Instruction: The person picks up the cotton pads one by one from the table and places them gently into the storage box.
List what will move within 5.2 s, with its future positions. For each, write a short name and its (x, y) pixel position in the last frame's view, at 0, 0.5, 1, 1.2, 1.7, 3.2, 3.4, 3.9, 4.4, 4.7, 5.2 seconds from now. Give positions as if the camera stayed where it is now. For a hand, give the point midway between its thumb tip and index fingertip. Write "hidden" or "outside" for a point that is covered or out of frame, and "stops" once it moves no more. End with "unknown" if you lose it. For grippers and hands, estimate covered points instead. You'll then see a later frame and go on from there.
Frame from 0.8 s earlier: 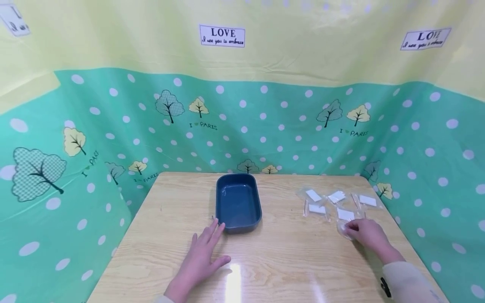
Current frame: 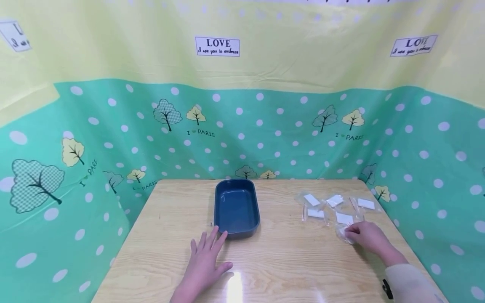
cotton pad in clear bag: (345, 233) (337, 217) (321, 205) (313, 204) (304, 204) (264, 214) (260, 214) (256, 217) (252, 216) (247, 217) (242, 221)
right hand: (346, 236) (339, 219) (324, 204) (318, 202) (306, 204) (265, 215) (263, 216) (257, 219) (251, 222) (245, 222) (241, 221)

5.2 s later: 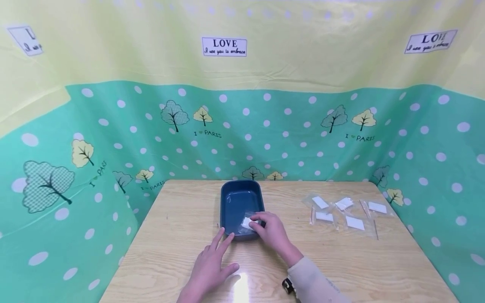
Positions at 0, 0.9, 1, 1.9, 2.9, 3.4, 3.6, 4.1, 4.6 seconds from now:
cotton pad in clear bag: (355, 223) (355, 223) (355, 223) (355, 223) (355, 223) (350, 222) (350, 221) (344, 221) (338, 212)
right hand: (247, 223) (248, 225) (248, 225) (275, 210) (345, 216) (353, 220) (353, 222) (350, 221) (344, 211)

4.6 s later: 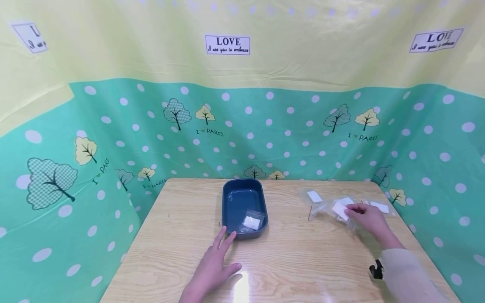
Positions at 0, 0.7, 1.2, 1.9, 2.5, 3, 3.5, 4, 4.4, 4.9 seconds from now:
cotton pad in clear bag: (341, 211) (312, 201) (279, 200) (246, 211) (243, 210) (242, 220) stops
cotton pad in clear bag: (321, 210) (302, 204) (300, 204) (296, 204) stops
right hand: (346, 211) (315, 200) (280, 199) (247, 212) (246, 208) (248, 208) (249, 211) stops

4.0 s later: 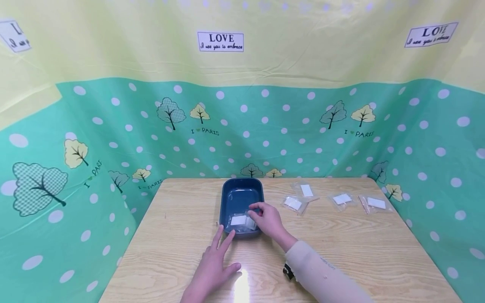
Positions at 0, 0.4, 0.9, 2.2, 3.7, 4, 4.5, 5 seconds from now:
right hand: (246, 211) (246, 212) (246, 212) (281, 198) (346, 209) (346, 212) (346, 208) (346, 207)

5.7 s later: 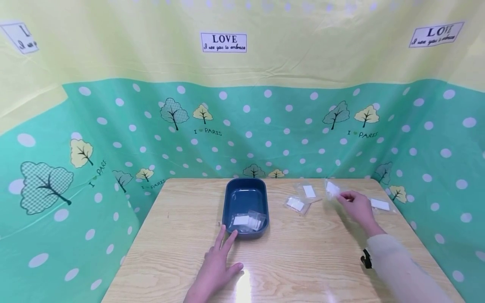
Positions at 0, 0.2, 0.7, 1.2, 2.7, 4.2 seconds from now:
cotton pad in clear bag: (333, 189) (321, 188) (291, 193) (271, 203) (251, 209) (245, 217)
right hand: (338, 197) (327, 196) (297, 200) (277, 210) (257, 214) (250, 215)

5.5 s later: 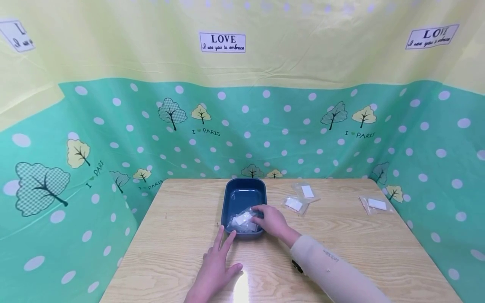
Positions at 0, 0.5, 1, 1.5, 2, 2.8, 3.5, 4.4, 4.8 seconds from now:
cotton pad in clear bag: (377, 204) (377, 204) (377, 204) (377, 204) (377, 204) (381, 205) (360, 198) (349, 202) (349, 200)
right hand: (249, 216) (249, 215) (281, 191) (317, 184) (335, 188) (359, 204) (345, 206) (355, 207) (355, 207)

